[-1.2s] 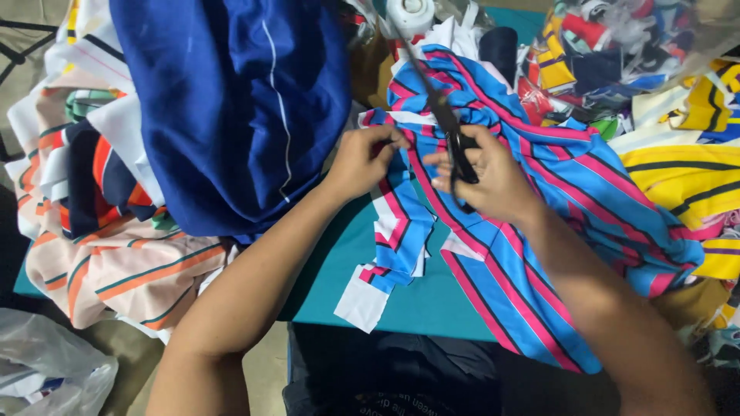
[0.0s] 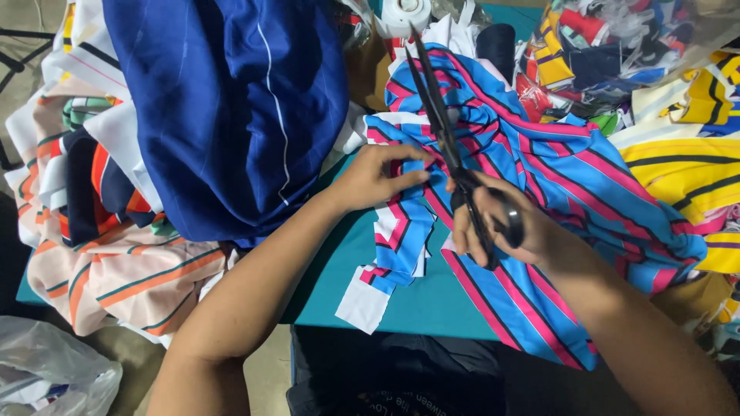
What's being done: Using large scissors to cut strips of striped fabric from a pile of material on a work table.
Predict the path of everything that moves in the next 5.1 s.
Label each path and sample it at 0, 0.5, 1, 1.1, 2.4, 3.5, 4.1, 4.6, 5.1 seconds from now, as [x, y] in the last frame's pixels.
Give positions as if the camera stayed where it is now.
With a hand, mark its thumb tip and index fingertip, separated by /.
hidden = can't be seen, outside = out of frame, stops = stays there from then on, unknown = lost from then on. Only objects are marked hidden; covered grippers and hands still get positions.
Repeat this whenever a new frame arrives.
large black scissors: [454, 165] [475, 190] [473, 210] [489, 209] [465, 244] [465, 254] [455, 269] [451, 267] [440, 254]
blue and pink striped fabric: [538, 194] [529, 193] [519, 193] [523, 192] [526, 193] [524, 196] stops
left hand: [431, 170]/[439, 157] [408, 176]/[426, 171] [394, 164]/[421, 166] [395, 162]/[421, 165] [399, 159]/[419, 166] [407, 178]/[422, 175] [404, 151]/[414, 145] [404, 150]/[418, 134] [405, 160]/[413, 122]
right hand: [470, 202]/[449, 184] [505, 220]/[460, 193] [480, 276]/[479, 218] [499, 276]/[509, 214] [507, 294]/[455, 257] [477, 282]/[468, 313] [508, 342]/[449, 274] [501, 332]/[444, 264] [481, 325]/[429, 263]

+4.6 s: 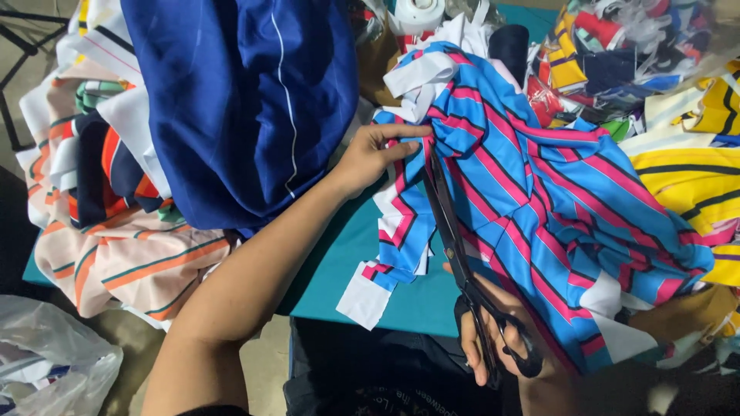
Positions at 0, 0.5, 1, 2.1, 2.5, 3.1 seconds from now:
large black scissors: [459, 263] [449, 250] [449, 237] [444, 224] stops
left hand: [416, 145]/[431, 129] [416, 155]/[427, 116] [420, 165]/[425, 104] [426, 173]/[427, 97] [427, 176]/[425, 94] [432, 182]/[424, 92]
right hand: [508, 331]/[451, 261] [489, 323]/[436, 259] [468, 299]/[444, 251] [445, 290]/[437, 237] [438, 290]/[435, 238] [439, 287]/[438, 235]

